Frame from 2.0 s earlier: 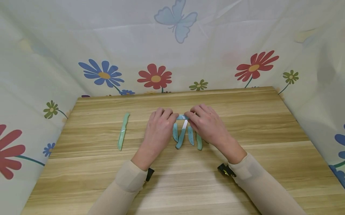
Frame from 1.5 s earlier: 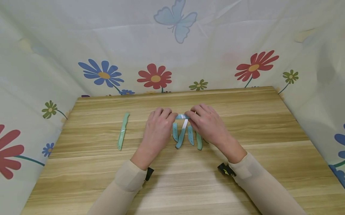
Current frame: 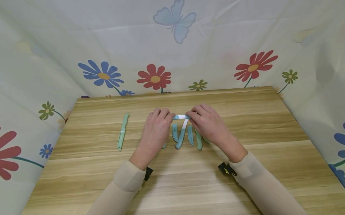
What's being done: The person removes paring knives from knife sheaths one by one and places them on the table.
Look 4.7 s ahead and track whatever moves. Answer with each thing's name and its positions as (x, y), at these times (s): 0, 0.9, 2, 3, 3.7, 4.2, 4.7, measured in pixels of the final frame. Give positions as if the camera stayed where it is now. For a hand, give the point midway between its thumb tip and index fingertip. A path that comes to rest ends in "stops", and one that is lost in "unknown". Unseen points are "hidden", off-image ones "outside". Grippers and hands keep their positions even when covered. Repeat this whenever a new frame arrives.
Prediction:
blue-handled paring knife: (177, 117) (176, 116) (173, 115) (171, 115) (168, 113) (162, 112) (155, 113)
left hand: (169, 117) (167, 116) (164, 115) (162, 115) (160, 114) (154, 114) (148, 115)

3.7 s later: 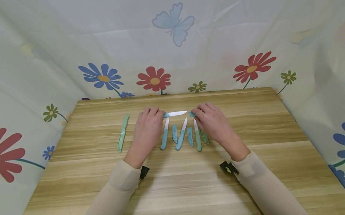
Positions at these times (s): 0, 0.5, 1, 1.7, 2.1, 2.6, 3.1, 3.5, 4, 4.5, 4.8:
blue-handled paring knife: (168, 115) (161, 114) (153, 115) (144, 119) (144, 123) (145, 126) (146, 128) stops
blue knife sheath: (193, 115) (190, 117) (182, 118) (164, 122) (159, 126) (157, 132) (156, 134) stops
left hand: (159, 115) (154, 115) (148, 116) (142, 121) (142, 125) (142, 128) (144, 130) (145, 132) (146, 133) (145, 131) (143, 125)
right hand: (189, 115) (188, 116) (177, 119) (160, 119) (155, 119) (155, 124) (155, 126) (157, 126) (157, 126) (157, 125) (155, 122)

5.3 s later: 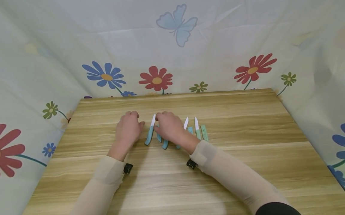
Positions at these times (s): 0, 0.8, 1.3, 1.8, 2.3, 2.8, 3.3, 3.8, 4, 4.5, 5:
green-handled paring knife: (125, 128) (125, 128) (125, 129) (126, 129) (128, 130) (128, 130) (128, 129) (132, 124) (134, 123) (140, 120) (148, 118)
green knife sheath: (122, 140) (122, 140) (123, 141) (128, 141) (132, 139) (132, 138) (133, 137) (138, 130) (141, 129) (149, 126) (158, 122)
left hand: (138, 119) (125, 115) (126, 118) (122, 120) (122, 121) (122, 121) (122, 121) (123, 117) (124, 116) (129, 113) (135, 111)
right hand: (153, 123) (144, 132) (139, 137) (135, 145) (134, 146) (135, 145) (137, 142) (141, 138) (145, 135) (153, 131) (161, 125)

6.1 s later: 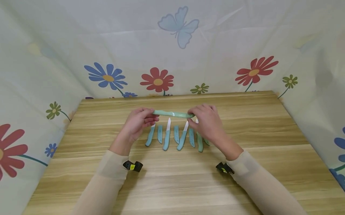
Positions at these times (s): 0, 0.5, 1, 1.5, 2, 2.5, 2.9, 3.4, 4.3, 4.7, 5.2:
green-handled paring knife: (170, 113) (176, 113) (182, 114) (181, 114) (181, 114) (179, 114) (179, 115) (179, 116) (182, 119) stops
green knife sheath: (183, 115) (190, 114) (195, 113) (195, 114) (194, 113) (192, 113) (192, 114) (191, 115) (189, 120) stops
left hand: (152, 111) (158, 112) (164, 113) (163, 112) (165, 111) (173, 114) (173, 115) (173, 115) (174, 118) stops
right hand: (185, 117) (191, 115) (196, 114) (195, 114) (195, 114) (193, 114) (192, 115) (192, 116) (185, 120) stops

